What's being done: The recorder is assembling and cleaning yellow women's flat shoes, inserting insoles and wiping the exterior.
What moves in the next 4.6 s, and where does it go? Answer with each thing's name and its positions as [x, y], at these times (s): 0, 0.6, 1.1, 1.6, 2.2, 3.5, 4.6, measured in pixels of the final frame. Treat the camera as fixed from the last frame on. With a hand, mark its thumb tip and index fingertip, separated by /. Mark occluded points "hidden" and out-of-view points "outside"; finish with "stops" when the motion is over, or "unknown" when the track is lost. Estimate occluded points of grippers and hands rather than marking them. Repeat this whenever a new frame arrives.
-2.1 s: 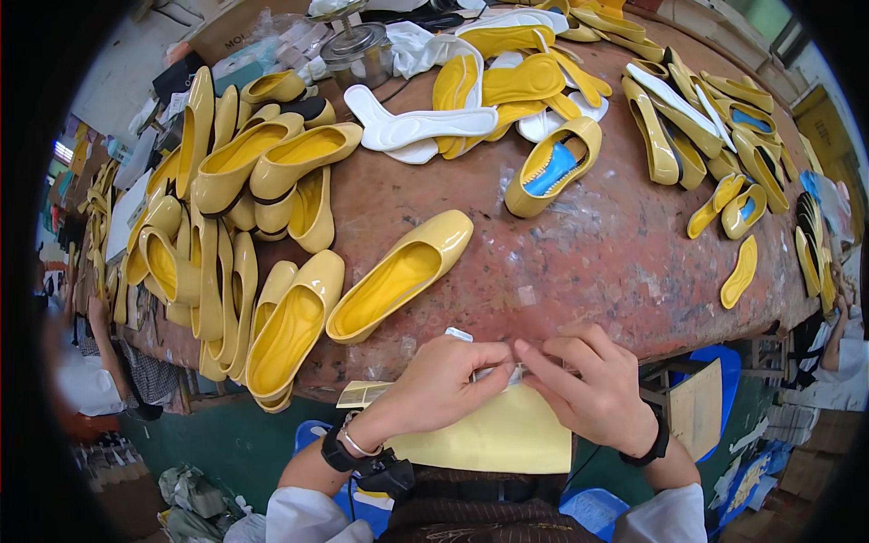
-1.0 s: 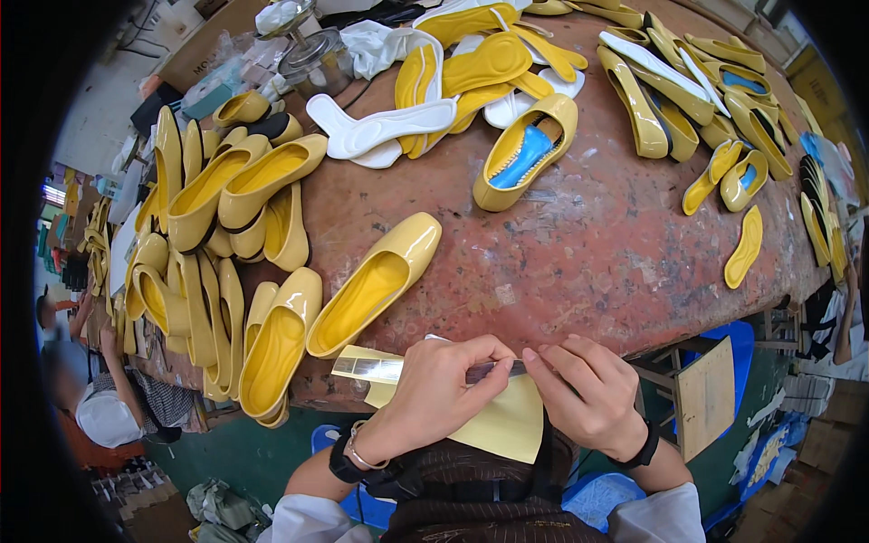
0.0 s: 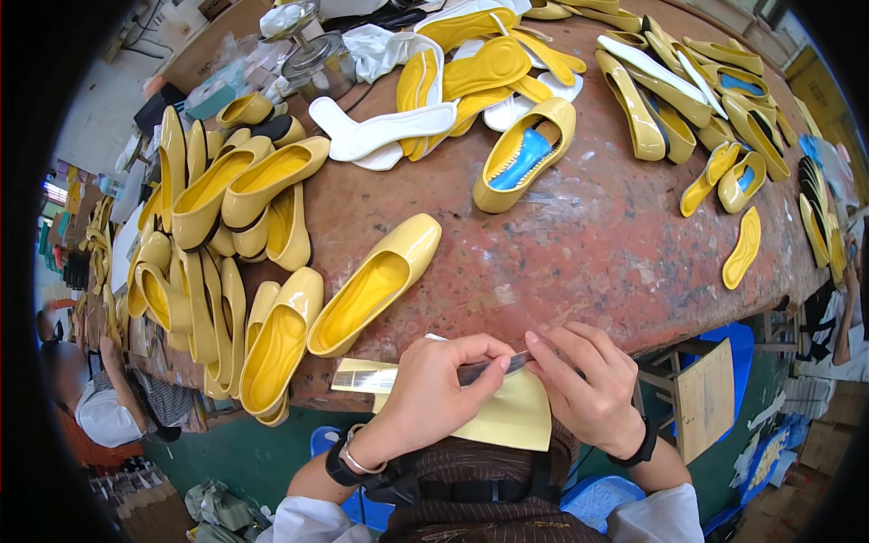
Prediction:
yellow label backing sheet: [489, 407] [486, 429] [482, 426] [502, 390] [505, 376] [474, 402] [472, 396]
small silver label: hidden hidden hidden [507, 331] [491, 370] [481, 369] [478, 357]
left hand: [500, 365]/[501, 362] [502, 369]/[497, 366] [496, 363]/[493, 362] [505, 352]/[507, 336] [489, 392]/[495, 381] [487, 391]/[488, 383] [484, 386]/[489, 369]
right hand: [544, 365]/[538, 338] [544, 381]/[532, 344] [540, 387]/[523, 352] [526, 359]/[529, 331] [508, 394]/[504, 369] [496, 390]/[499, 376] [494, 377]/[493, 361]

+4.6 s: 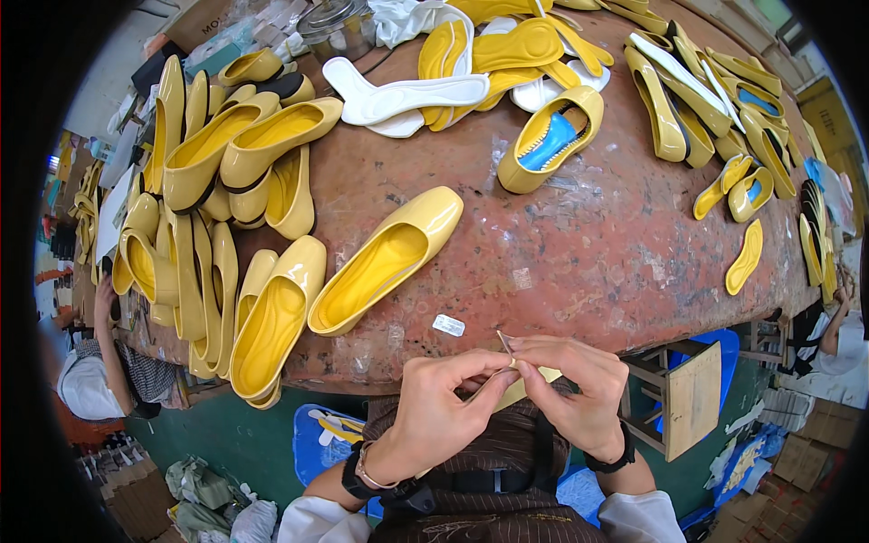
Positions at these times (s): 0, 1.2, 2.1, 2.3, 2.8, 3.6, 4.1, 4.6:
yellow label backing sheet: [513, 388] [528, 361] [548, 284] stops
yellow flat shoe with yellow insole: [386, 261] [386, 261] [399, 292] [414, 310] [415, 313] [83, 174] [113, 149] [153, 123]
small silver label: [505, 343] [565, 314] [521, 316] [488, 294] [451, 313] hidden hidden hidden
left hand: [507, 375]/[512, 357] [516, 333]/[514, 323] [385, 349]/[416, 291] [404, 382]/[431, 327] [412, 390]/[420, 343] [99, 222]/[84, 204] [195, 269]/[171, 234] [412, 349]/[403, 313]
right hand: [520, 365]/[522, 349] [580, 324]/[580, 317] [539, 336]/[546, 312] [513, 335]/[518, 311] [459, 386]/[459, 347] [556, 311]/[565, 262] [559, 289]/[564, 263] [570, 301]/[594, 273]

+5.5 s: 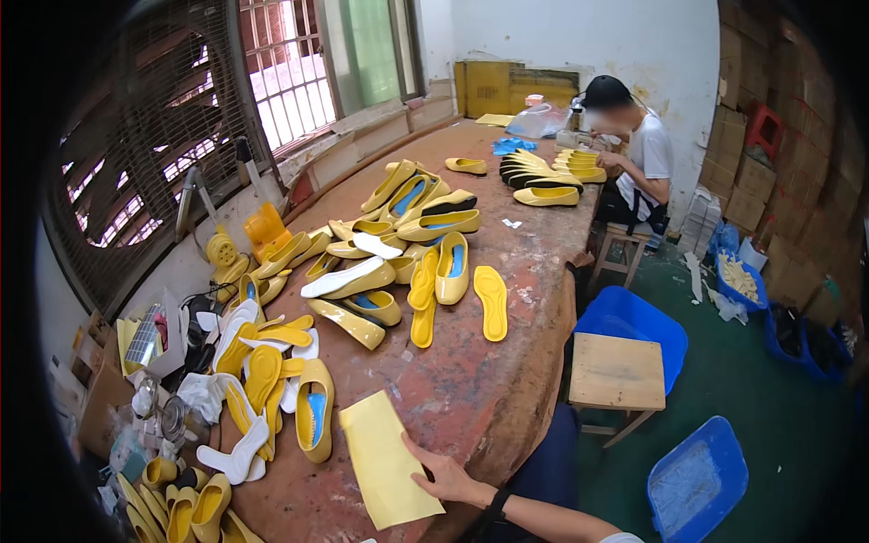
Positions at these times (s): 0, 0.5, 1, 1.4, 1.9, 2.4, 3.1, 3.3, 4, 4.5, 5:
yellow label backing sheet: [388, 459] [453, 361] [527, 220] [523, 229] [523, 229] [523, 229] [523, 229] [523, 229] [523, 229] [528, 235] [487, 240]
yellow flat shoe with blue shank: [466, 166] [466, 166] [466, 166] [466, 166] [466, 166] [466, 166] [466, 166] [466, 166] [382, 192] [327, 295] [339, 306]
pile of yellow flat shoes: [396, 238] [396, 238] [396, 238] [396, 238] [403, 231] [410, 236] [341, 310] [338, 326] [355, 309] stops
left hand: outside/[343, 537] outside/[336, 532] [362, 534]/[334, 524] [350, 328]/[320, 320] [417, 235]/[394, 222] [407, 237]/[400, 229] [285, 339]/[285, 342] [283, 324]/[283, 327] [379, 209]/[356, 221] [340, 300]/[328, 305] [394, 292]/[367, 277]
right hand: [416, 475]/[405, 435] [491, 358]/[472, 348] [548, 224]/[538, 213] [520, 161]/[515, 164] [422, 170]/[427, 183] [424, 189]/[415, 188] [408, 248]/[396, 258] [455, 181]/[457, 175] [432, 195]/[421, 189] [526, 240]/[545, 227] [498, 231]/[494, 229]

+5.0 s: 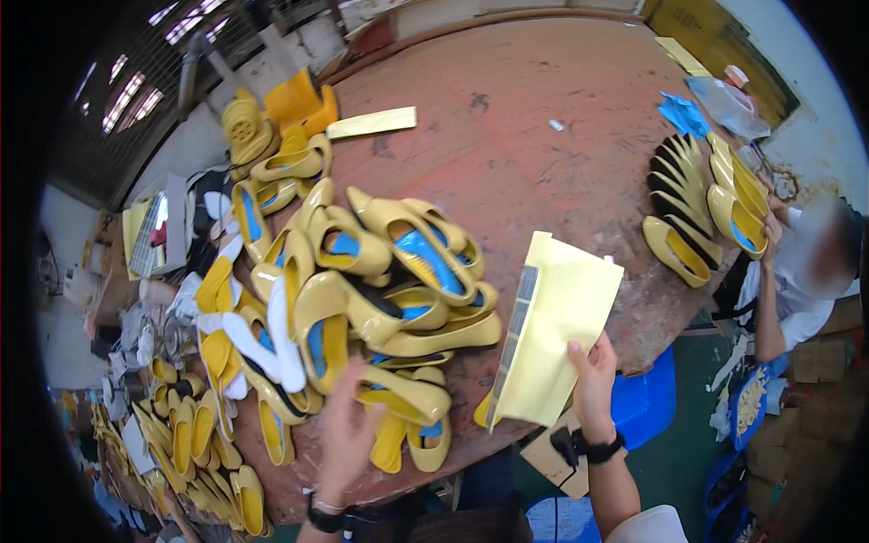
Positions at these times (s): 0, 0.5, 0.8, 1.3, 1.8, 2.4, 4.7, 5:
yellow label backing sheet: [554, 330] [331, 467] [335, 518] outside outside [340, 468] stops
small silver label: hidden hidden [322, 523] outside outside [372, 495] hidden hidden
yellow flat shoe with blue shank: [324, 330] [324, 330] [324, 330] [324, 330] [324, 330] [324, 330] [301, 501] [306, 499]
yellow insole with white underside: [229, 398] [229, 398] [229, 398] [229, 398] [229, 398] [229, 398] [242, 419] [242, 414]
left hand: [380, 409]/[358, 364] [304, 477]/[297, 452] [315, 524]/[311, 517] outside outside [338, 438]/[326, 424] [317, 521]/[311, 518] [320, 514]/[309, 511]
right hand: [569, 344]/[572, 325] [367, 476]/[388, 458] [332, 522]/[323, 519] outside outside [376, 494]/[373, 488] [246, 423]/[228, 423] [251, 433]/[239, 432]

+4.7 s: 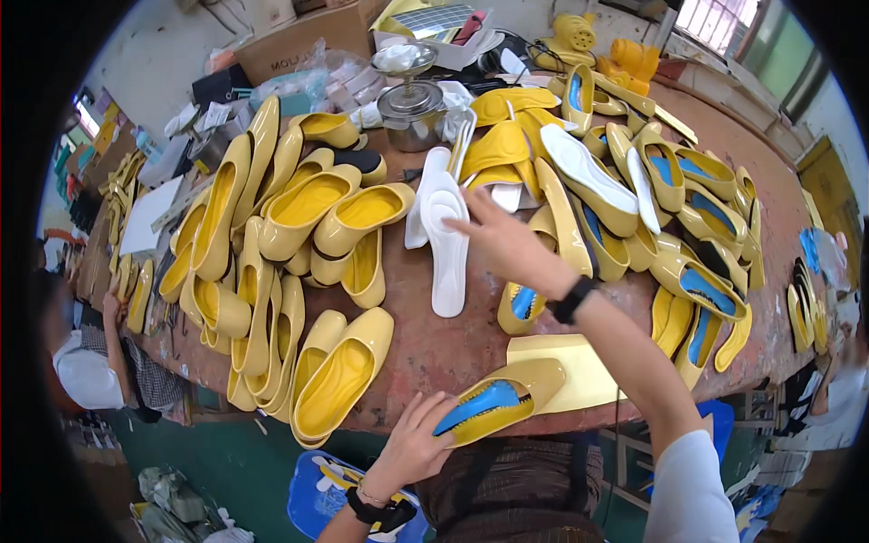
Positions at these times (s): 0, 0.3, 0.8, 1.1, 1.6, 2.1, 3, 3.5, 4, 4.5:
yellow flat shoe with blue shank: [500, 400] [494, 403] [492, 405] [483, 402] [485, 398] [481, 396] [536, 396] [538, 378] stops
yellow insole with white underside: [447, 242] [442, 243] [615, 364] [538, 399] [502, 406] [493, 408] [538, 393] stops
left hand: [453, 452]/[451, 443] [454, 444]/[452, 431] [451, 442]/[423, 397] [459, 453]/[385, 394] [457, 458]/[382, 400] [454, 464]/[398, 389] [526, 467]/[527, 438] [523, 464]/[521, 441] stops
right hand: [481, 242]/[452, 223] [451, 268]/[428, 254] [599, 409]/[618, 331] [499, 432]/[494, 395] [453, 434]/[439, 418] [446, 440]/[423, 422] [551, 359]/[568, 329] [529, 404]/[524, 371] [523, 402]/[526, 366] [536, 439]/[538, 387]

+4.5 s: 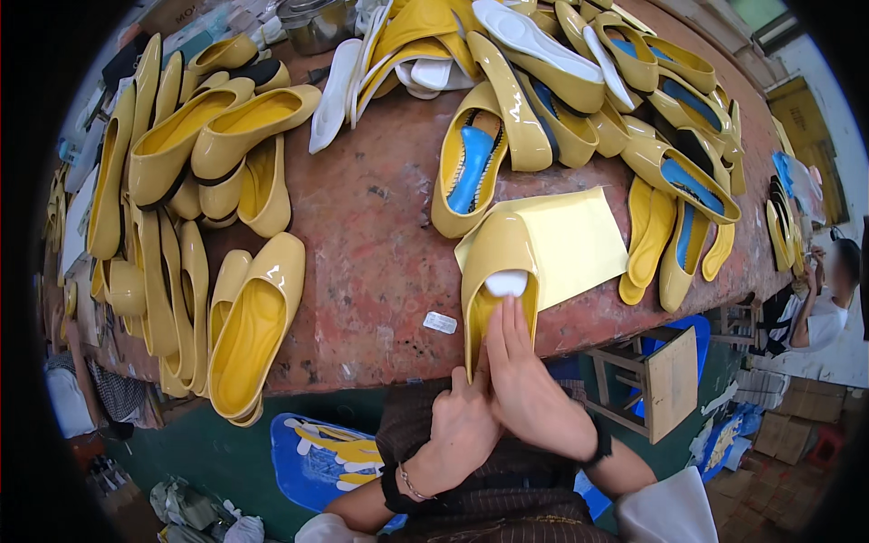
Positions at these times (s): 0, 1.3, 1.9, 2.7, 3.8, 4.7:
yellow flat shoe with blue shank: [498, 292] [486, 292] [134, 153] [119, 129] stops
yellow flat shoe with blue shank: [470, 163] [470, 163] [470, 163] [473, 154] [457, 314] [462, 314]
yellow insole with white underside: [497, 310] [475, 338] hidden hidden hidden hidden
yellow insole with white underside: [718, 250] [718, 250] [723, 246] [738, 328] [570, 309] [487, 314]
left hand: [502, 408]/[493, 382] [499, 398]/[494, 371] [173, 345]/[165, 291] [482, 247]/[476, 212] [428, 371]/[402, 319] [434, 376]/[390, 295]
right hand: [505, 374]/[498, 307] [453, 303]/[458, 299] [706, 282]/[710, 260] [774, 294]/[764, 278] [522, 355]/[502, 328] [427, 360]/[403, 336]

